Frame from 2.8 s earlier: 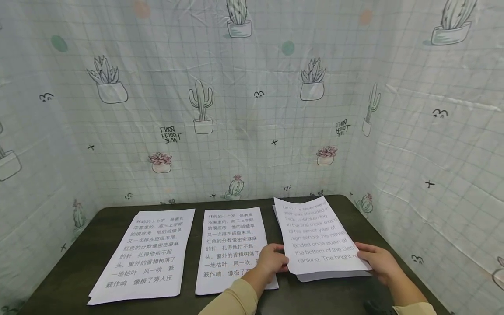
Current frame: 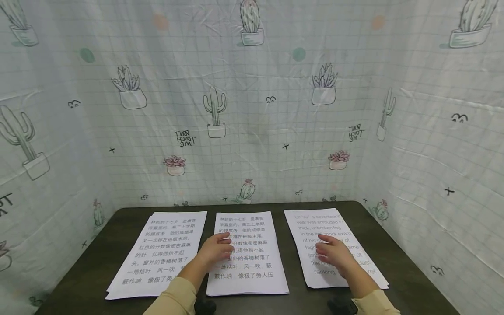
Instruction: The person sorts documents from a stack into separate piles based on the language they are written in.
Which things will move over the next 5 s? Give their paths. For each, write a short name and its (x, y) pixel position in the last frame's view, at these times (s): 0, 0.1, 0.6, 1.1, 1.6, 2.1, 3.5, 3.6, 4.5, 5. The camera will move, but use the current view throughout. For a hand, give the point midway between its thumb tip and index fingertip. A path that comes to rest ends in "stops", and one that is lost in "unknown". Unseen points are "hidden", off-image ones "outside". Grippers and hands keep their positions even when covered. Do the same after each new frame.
sheet with large Chinese text: (246, 250) (246, 250) (246, 250) (246, 250) (246, 250) (246, 250) (249, 250) (250, 249) (239, 230) (222, 228)
left hand: (241, 240) (238, 240) (222, 239) (216, 245) (218, 251) (220, 258) (225, 263) (226, 262) (213, 251) (197, 250)
right hand: (325, 239) (321, 238) (305, 236) (295, 242) (292, 250) (291, 256) (293, 264) (293, 263) (283, 249) (268, 246)

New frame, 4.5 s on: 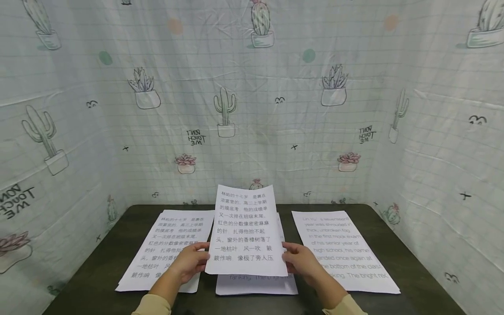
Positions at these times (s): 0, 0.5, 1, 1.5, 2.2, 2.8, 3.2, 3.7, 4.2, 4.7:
sheet with large Chinese text: (247, 229) (230, 227) (214, 228) (200, 228) (184, 234) (176, 239) (173, 244) (172, 249) stops
left hand: (220, 249) (205, 248) (189, 251) (175, 251) (157, 255) (148, 258) (145, 261) (143, 264) (143, 260) (147, 253)
right hand: (291, 250) (275, 246) (258, 246) (244, 247) (227, 251) (217, 256) (214, 260) (211, 263) (212, 262) (218, 255)

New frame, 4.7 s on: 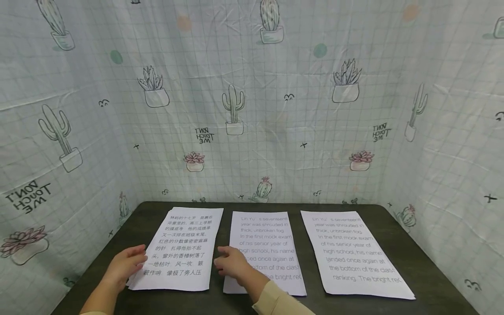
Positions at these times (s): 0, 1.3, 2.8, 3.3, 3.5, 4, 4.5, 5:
left hand: (157, 249) (206, 241) (236, 250) (237, 256) (237, 258) (241, 260) (238, 259) (240, 256)
right hand: (225, 253) (256, 244) (310, 250) (308, 257) (308, 260) stops

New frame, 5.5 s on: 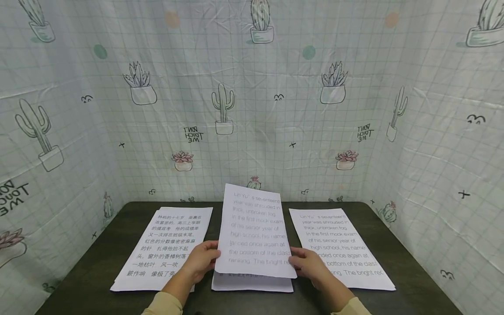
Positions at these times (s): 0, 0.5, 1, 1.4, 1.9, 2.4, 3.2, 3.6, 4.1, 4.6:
sheet with English text: (254, 232) (268, 229) (290, 227) (306, 228) (322, 233) (334, 239) (334, 246) stops
left hand: (231, 247) (244, 243) (265, 241) (281, 242) (296, 247) (310, 251) (313, 256) (313, 254) (310, 253) (302, 253)
right hand: (298, 253) (311, 249) (334, 247) (352, 249) (370, 253) (384, 255) (387, 259) (387, 259) (391, 258) (381, 253)

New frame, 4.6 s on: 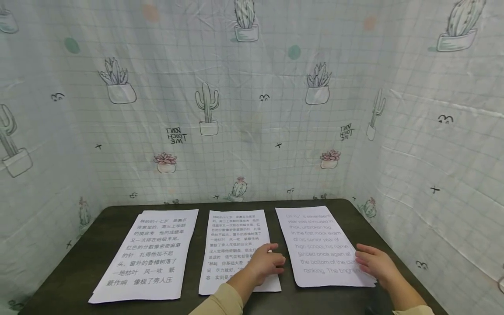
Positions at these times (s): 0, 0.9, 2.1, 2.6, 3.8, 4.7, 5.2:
sheet with small Chinese text: (239, 249) (239, 249) (239, 249) (239, 249) (241, 250) (242, 240) (236, 234)
left hand: (289, 251) (252, 242) (207, 241) (210, 249) (216, 257) (217, 253) (210, 249)
right hand: (364, 248) (326, 240) (285, 244) (283, 249) (283, 256) (283, 252) (278, 247)

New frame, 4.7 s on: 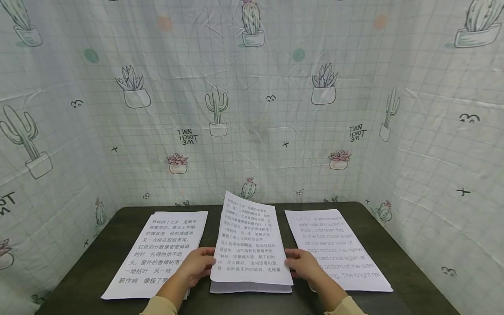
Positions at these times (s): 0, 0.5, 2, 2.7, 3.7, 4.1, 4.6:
sheet with small Chinese text: (250, 240) (244, 234) (189, 240) (173, 245) (168, 252) stops
left hand: (225, 254) (219, 250) (161, 257) (143, 262) (139, 258) (140, 255) (156, 251)
right hand: (293, 255) (288, 249) (233, 253) (216, 258) (211, 259) (218, 254) (229, 250)

